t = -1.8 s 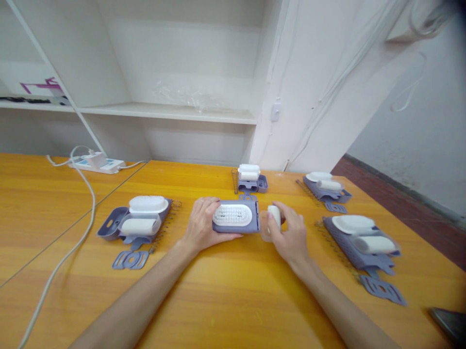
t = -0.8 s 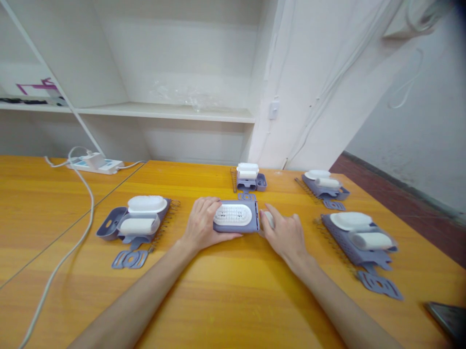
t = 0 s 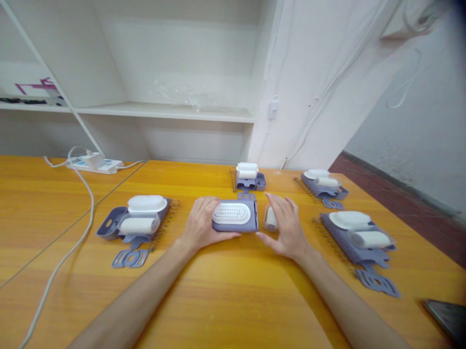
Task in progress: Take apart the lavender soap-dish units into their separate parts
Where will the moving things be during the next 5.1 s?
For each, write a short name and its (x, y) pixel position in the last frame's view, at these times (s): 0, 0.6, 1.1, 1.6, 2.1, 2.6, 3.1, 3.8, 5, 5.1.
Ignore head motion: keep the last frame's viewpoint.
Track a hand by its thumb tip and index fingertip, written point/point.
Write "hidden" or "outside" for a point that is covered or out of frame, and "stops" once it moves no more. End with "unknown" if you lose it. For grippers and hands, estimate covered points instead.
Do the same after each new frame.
lavender housing with keyhole slots: (237, 217) (238, 219) (237, 224) (235, 216) (236, 218) (237, 218) (240, 218) (249, 219) (251, 229) (251, 230)
white oval brush: (232, 213) (231, 225) (226, 223) (230, 219) (231, 221) (234, 220) (228, 221) (233, 242) stops
lavender oval end cap: hidden hidden hidden hidden hidden hidden hidden (224, 213) (254, 259) (254, 258)
left hand: (235, 234)/(224, 202) (246, 242)/(227, 203) (235, 228)/(229, 207) (236, 226)/(229, 211) (234, 228)/(230, 215) (239, 231)/(236, 215) (236, 235)/(231, 216) (233, 229)/(230, 206) (243, 224)/(233, 200) (244, 223)/(235, 199)
right hand: (256, 231)/(266, 196) (246, 239)/(248, 212) (244, 239)/(245, 213) (246, 237)/(251, 208) (248, 238)/(248, 211) (249, 238)/(252, 210) (251, 236)/(255, 208) (260, 239)/(280, 205) (258, 222)/(261, 197) (256, 222)/(259, 197)

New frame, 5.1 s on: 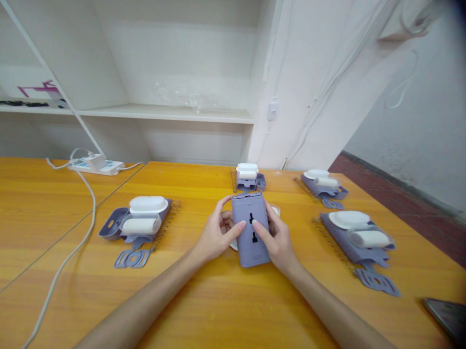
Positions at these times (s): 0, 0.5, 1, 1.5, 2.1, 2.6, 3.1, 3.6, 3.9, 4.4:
lavender housing with keyhole slots: (251, 230) (235, 208) (231, 217) (231, 218) (234, 218) (229, 217) stops
lavender oval end cap: (254, 258) (247, 232) (249, 235) (251, 238) (252, 237) (241, 242) (242, 238) (244, 240) (246, 236) (244, 235)
left hand: (245, 223)/(235, 200) (225, 208)/(211, 187) (227, 207)/(212, 191) (223, 202)/(216, 194) (225, 203)/(219, 195) (224, 200)/(210, 196) (222, 199)/(213, 196) (224, 200)/(215, 196) (224, 199)/(215, 197) (220, 197)/(214, 194)
right hand: (256, 223)/(259, 198) (246, 233)/(249, 202) (244, 238)/(242, 205) (244, 239)/(242, 205) (247, 237)/(242, 207) (237, 243)/(233, 227) (239, 241)/(233, 231) (240, 244)/(234, 233) (243, 238)/(238, 226) (240, 234)/(241, 235)

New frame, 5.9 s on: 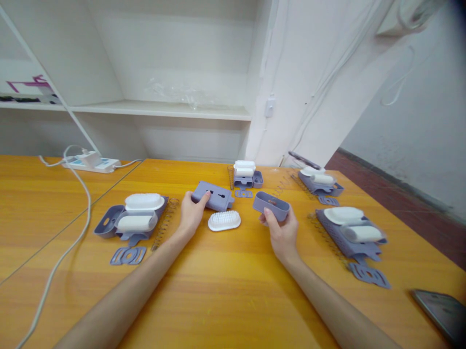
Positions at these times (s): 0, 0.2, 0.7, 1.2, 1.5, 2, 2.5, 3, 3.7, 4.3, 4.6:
lavender housing with keyhole slots: (214, 197) (223, 202) (225, 203) stops
lavender oval end cap: (272, 206) (273, 205) (256, 219) (251, 223) (243, 228) (248, 227) (252, 226) (250, 230) stops
lavender slotted plate: (306, 160) (303, 157) (231, 204) (243, 240) (221, 201) (206, 151) (245, 179) (254, 184) (227, 208) (235, 206) (256, 232)
metal wire spring: (285, 181) (285, 180) (244, 218) (245, 226) (234, 217) (206, 170) (225, 184) (234, 192) (213, 199) (238, 209) (269, 190)
left hand: (210, 192)/(200, 196) (219, 199)/(205, 194) (241, 232)/(239, 205) (242, 230)/(250, 218) (236, 216)/(237, 213) (211, 186)/(209, 181) (215, 189)/(215, 188) (226, 195)/(226, 190) (206, 183)/(201, 204) (233, 196)/(234, 205) (224, 201)/(225, 203)
right hand: (265, 209)/(270, 206) (267, 208)/(273, 205) (248, 227)/(252, 211) (245, 233)/(246, 218) (242, 234)/(244, 222) (245, 234)/(250, 223) (242, 230)/(251, 216) (257, 215)/(274, 190) (250, 232)/(268, 200) (251, 230)/(240, 218) (248, 235)/(257, 205)

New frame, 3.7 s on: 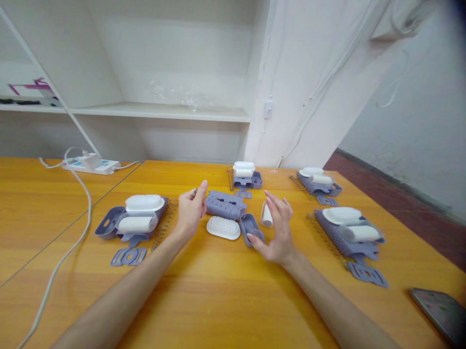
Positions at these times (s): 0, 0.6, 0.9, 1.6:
lavender housing with keyhole slots: (225, 203) (225, 203) (227, 205) (208, 192)
lavender slotted plate: (227, 208) (234, 206) (255, 232) (253, 233)
metal wire spring: (213, 200) (237, 209) (268, 191) (266, 199)
left hand: (206, 184)/(201, 204) (232, 196)/(234, 206) (223, 202)/(225, 204) (209, 200)/(206, 195)
right hand: (250, 232)/(267, 200) (250, 230)/(239, 218) (247, 235)/(256, 205) (259, 214)/(262, 200)

